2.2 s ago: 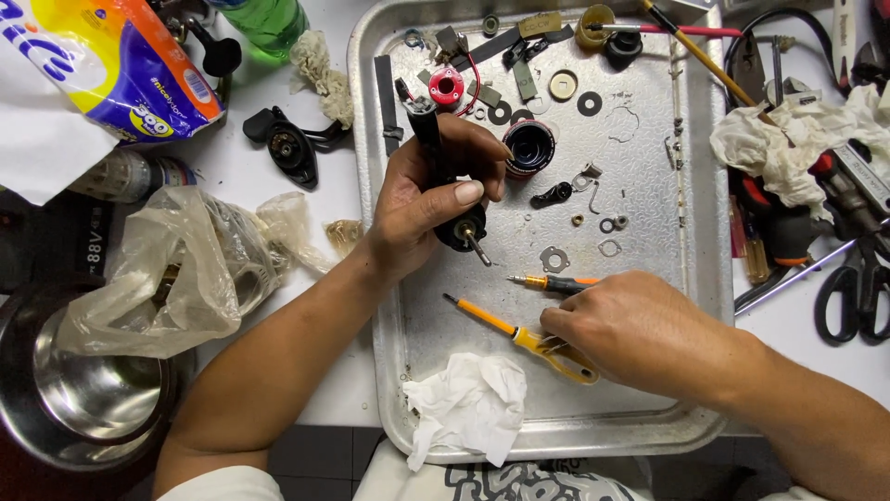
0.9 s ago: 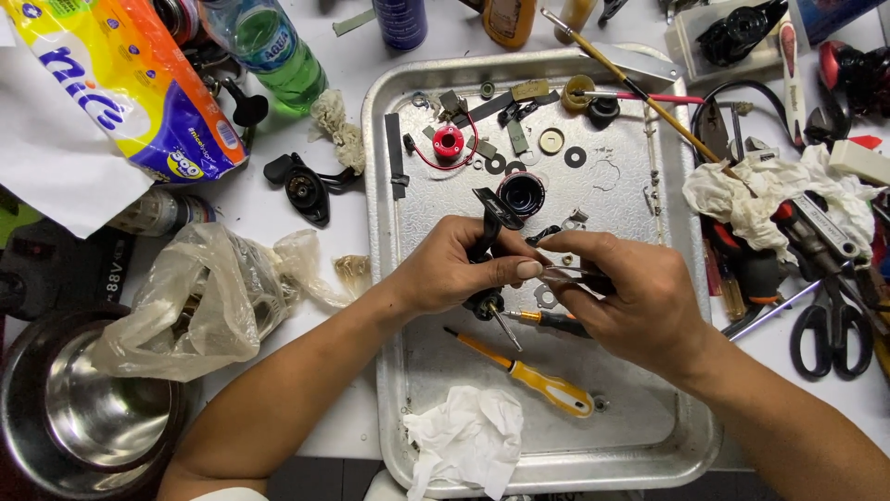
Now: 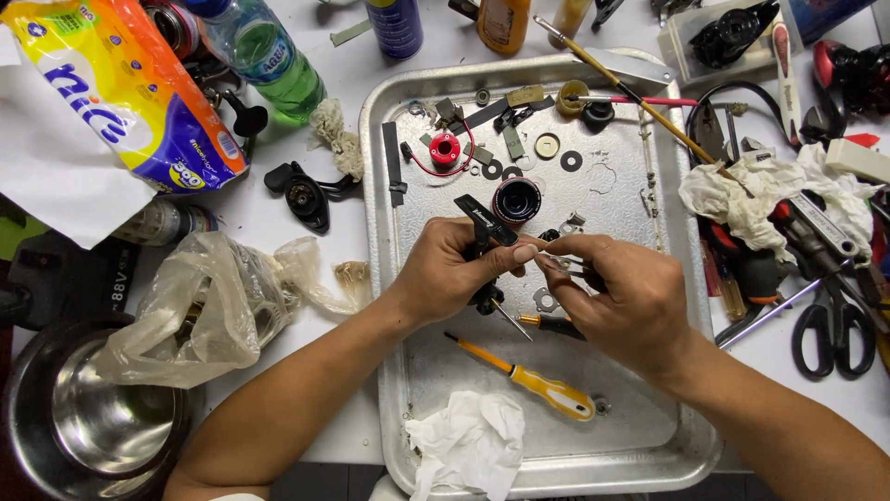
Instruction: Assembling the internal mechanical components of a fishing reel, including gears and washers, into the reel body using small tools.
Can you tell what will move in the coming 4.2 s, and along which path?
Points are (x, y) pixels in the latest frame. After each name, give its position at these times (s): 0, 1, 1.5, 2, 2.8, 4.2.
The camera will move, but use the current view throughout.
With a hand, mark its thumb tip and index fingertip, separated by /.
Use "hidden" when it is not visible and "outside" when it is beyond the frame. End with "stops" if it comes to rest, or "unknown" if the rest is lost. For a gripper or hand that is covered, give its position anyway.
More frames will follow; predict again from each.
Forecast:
metal tweezers: (578, 270) (578, 274) (562, 260) (553, 270) stops
left hand: (528, 254)/(526, 265) (529, 256)/(539, 256) (521, 249)/(533, 238) (524, 253)/(531, 238) (528, 260)/(537, 248) (527, 261)/(536, 249)
right hand: (541, 261)/(554, 246) (546, 262)/(543, 245) (561, 267)/(553, 253) (560, 277)/(543, 276) (561, 277)/(544, 283) (561, 278)/(543, 284)

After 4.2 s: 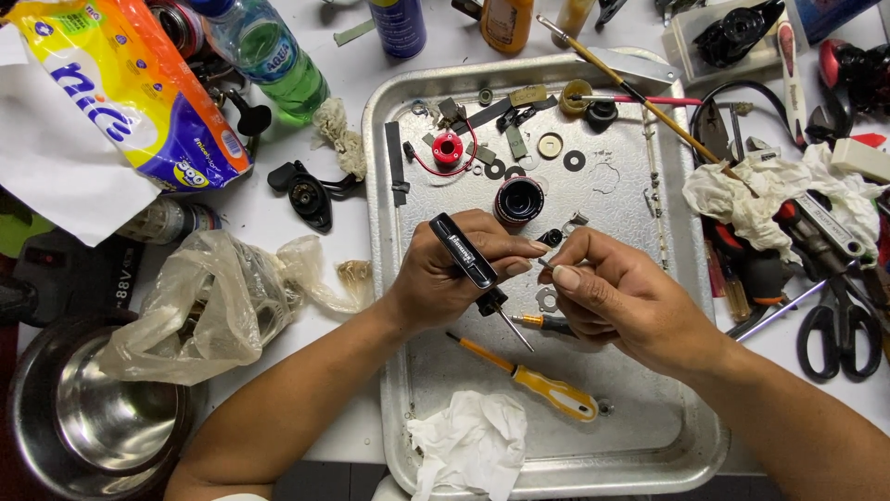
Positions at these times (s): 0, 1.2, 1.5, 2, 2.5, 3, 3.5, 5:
black fishing reel body: (480, 277) (472, 240) (480, 246) (478, 253) (479, 253) stops
metal tweezers: (556, 273) (563, 263) (557, 279) (552, 299) (552, 298) (554, 297) (557, 298) (572, 299)
left hand: (530, 260)/(539, 248) (495, 237)/(511, 178) (503, 282)/(516, 185) (500, 284)/(516, 204) (499, 281)/(517, 207) (500, 280)/(518, 207) (506, 280)/(521, 208) (514, 272)/(522, 214)
right hand: (563, 277)/(545, 283) (570, 271)/(554, 274) (565, 286)/(554, 289) (551, 302)/(545, 312) (552, 303)/(563, 318) (547, 302)/(557, 315) (547, 303)/(554, 315) (550, 302)/(559, 297)

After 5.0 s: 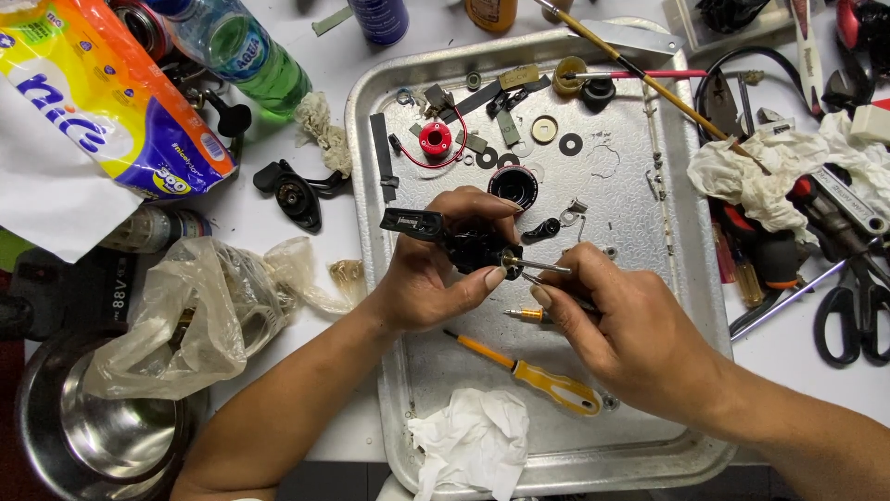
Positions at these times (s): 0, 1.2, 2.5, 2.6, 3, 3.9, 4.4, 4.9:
black fishing reel body: (470, 250) (474, 263) (484, 269) (484, 269) (481, 270) (468, 253) (474, 269) (479, 274)
metal tweezers: (567, 295) (568, 312) (572, 316) (572, 316) (568, 320) (557, 310) (540, 329) (519, 329)
left hand: (502, 271)/(507, 209) (502, 292)/(518, 227) (521, 301)/(532, 231) (526, 307)/(531, 224) (525, 308)/(523, 216) (481, 285)/(499, 195) (483, 306)/(520, 208) (488, 309)/(529, 220)
right hand: (544, 299)/(555, 293) (534, 316)/(555, 324) (541, 326)/(557, 323) (542, 328)/(557, 324) (541, 338)/(558, 326) (548, 331)/(531, 295) (541, 347)/(529, 315) (531, 348)/(522, 327)

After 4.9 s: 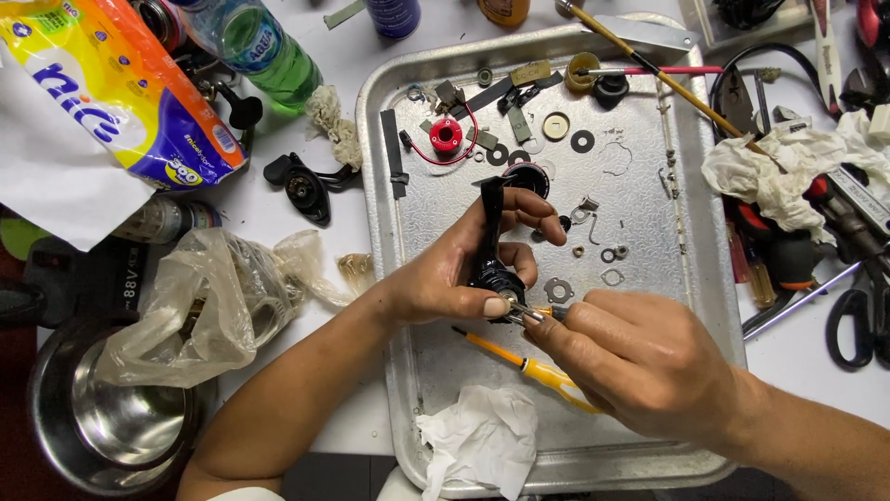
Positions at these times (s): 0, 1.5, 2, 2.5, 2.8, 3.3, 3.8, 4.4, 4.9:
black fishing reel body: (491, 269) (492, 269) (488, 265) (488, 265) (489, 265) (489, 265) (493, 272) (496, 276) (474, 260)
left hand: (501, 304)/(543, 215) (502, 301)/(548, 206) (496, 296)/(545, 201) (496, 297)/(548, 199) (496, 298)/(547, 198) (496, 298)/(548, 198) (496, 306)/(553, 204) (499, 309)/(555, 206) (466, 277)/(538, 188)
right hand: (544, 344)/(535, 322) (550, 347)/(540, 321) (552, 343)/(535, 319) (549, 343)/(532, 319) (549, 344)/(531, 317) (549, 347)/(532, 319) (541, 353)/(539, 334) (536, 351)/(542, 342) (551, 349)/(538, 321)

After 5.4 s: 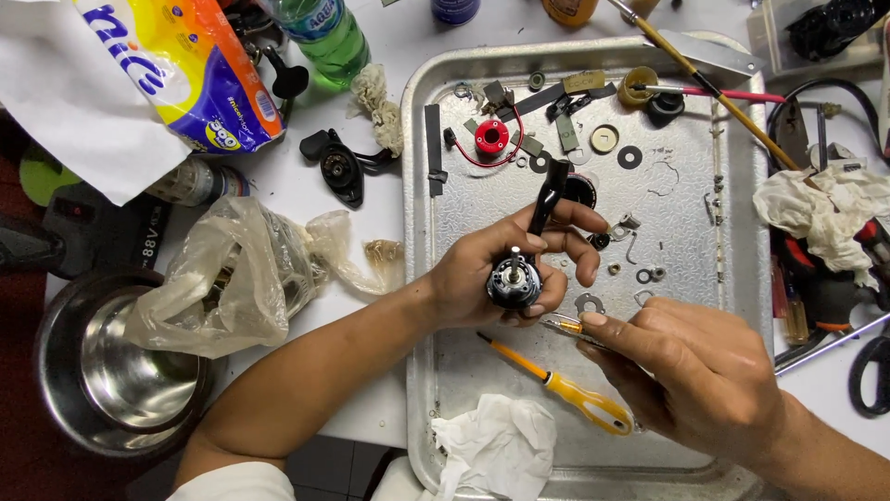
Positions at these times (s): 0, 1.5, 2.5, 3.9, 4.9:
black fishing reel body: (520, 270) (533, 289) (547, 302) stops
left hand: (542, 247)/(600, 229) (562, 276)/(627, 267) (560, 288)/(620, 253) stops
right hand: (590, 352)/(588, 317) (581, 347)/(573, 316) (580, 373)/(563, 339) (580, 366)/(567, 334) (584, 376)/(565, 345)

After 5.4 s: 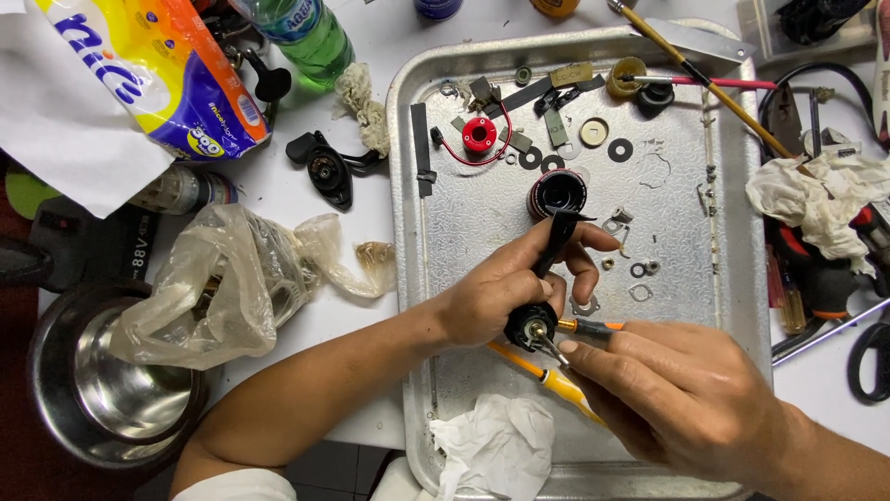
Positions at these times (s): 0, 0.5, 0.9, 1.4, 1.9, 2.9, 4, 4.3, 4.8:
black fishing reel body: (535, 306) (527, 274) (516, 242) (531, 267) (536, 279) (540, 280) (533, 278) (543, 277) (553, 291)
metal tweezers: (559, 358) (573, 352) (563, 351) (606, 382) stops
left hand: (546, 293)/(612, 242) (544, 257)/(574, 203) (556, 273)/(550, 167) (576, 309)/(558, 178) (573, 323)/(563, 213) (589, 331)/(556, 186) (576, 323)/(560, 182) (591, 321)/(581, 189) (598, 337)/(598, 199)
right hand: (581, 380)/(569, 346) (572, 361)/(573, 341) (563, 355)/(585, 344) (561, 320)/(596, 322) (564, 330)/(581, 319) (566, 320)/(595, 327) (567, 318)/(572, 322) (626, 333)/(641, 300) (610, 318)/(615, 302)

